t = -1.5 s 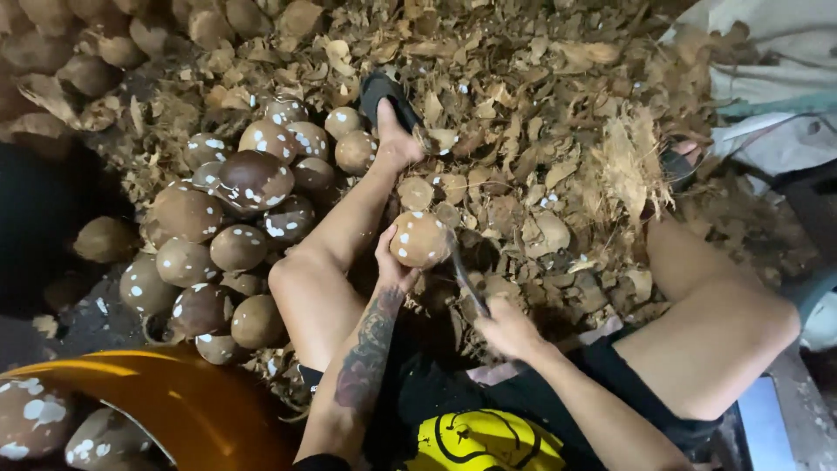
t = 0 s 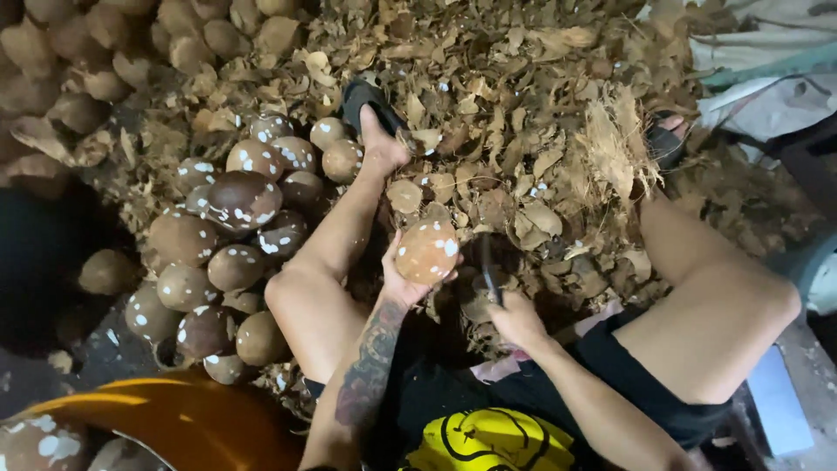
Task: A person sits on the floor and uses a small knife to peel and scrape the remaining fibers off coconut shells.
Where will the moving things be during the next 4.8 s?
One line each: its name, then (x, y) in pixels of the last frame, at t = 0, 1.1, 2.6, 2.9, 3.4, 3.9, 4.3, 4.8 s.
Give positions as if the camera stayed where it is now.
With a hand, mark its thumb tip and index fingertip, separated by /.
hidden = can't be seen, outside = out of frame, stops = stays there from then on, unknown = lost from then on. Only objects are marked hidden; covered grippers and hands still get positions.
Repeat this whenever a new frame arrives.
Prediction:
light brown coconut with white spots: (428, 251) (457, 240) (436, 265) (433, 268) (446, 277) (441, 269) (443, 273) (437, 268)
dark-bladed knife: (492, 275) (510, 254) (462, 233) (446, 262) (511, 218) (450, 267) (518, 207) (451, 259)
left hand: (403, 224)/(429, 229) (432, 217)/(452, 223) (421, 258)/(430, 242) (423, 263)/(427, 237) (440, 291)/(448, 238) (437, 268)/(434, 246) (441, 286)/(441, 241) (437, 268)/(439, 235)
right hand: (486, 314)/(488, 314) (506, 297)/(516, 281) (467, 263)/(472, 228) (456, 292)/(453, 238) (496, 217)/(502, 237) (463, 292)/(472, 265) (511, 228)/(520, 237) (461, 275)/(459, 231)

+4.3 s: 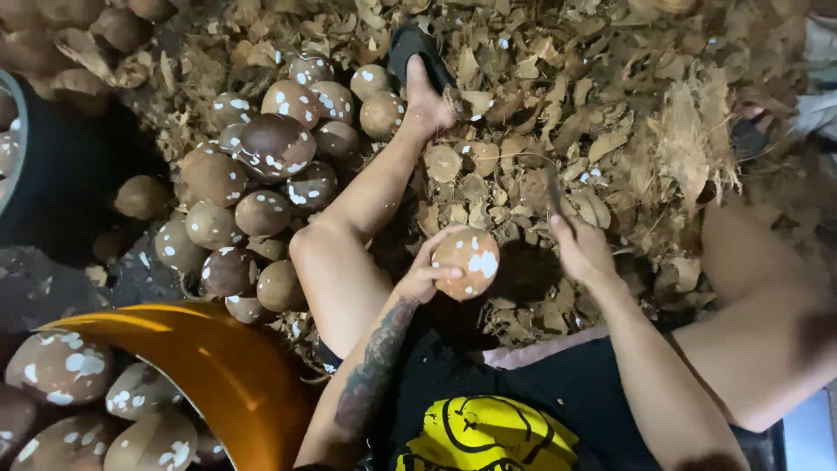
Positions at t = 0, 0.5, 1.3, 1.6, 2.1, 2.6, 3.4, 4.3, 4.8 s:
light brown coconut with white spots: (466, 263) (460, 256) (462, 258) (464, 257) (467, 254) (466, 248) (464, 250) (467, 245) (470, 255)
dark-bladed knife: (557, 199) (477, 248) (487, 242) (498, 240) (545, 224) (492, 237) (486, 248) (498, 235) (499, 220)
left hand: (463, 277)/(468, 227) (461, 256)/(466, 220) (473, 272)/(471, 232) (474, 268)/(467, 231) (465, 269)/(462, 219) (480, 275)/(469, 219) (478, 289)/(468, 222) (463, 235)/(446, 226) (451, 229)/(447, 225)
right hand: (547, 222)/(553, 231) (485, 267)/(489, 219) (491, 263)/(490, 225) (503, 263)/(499, 220) (534, 225)/(532, 245) (498, 254)/(497, 221) (495, 269)/(490, 227) (492, 226)/(489, 248) (502, 221)/(489, 234)

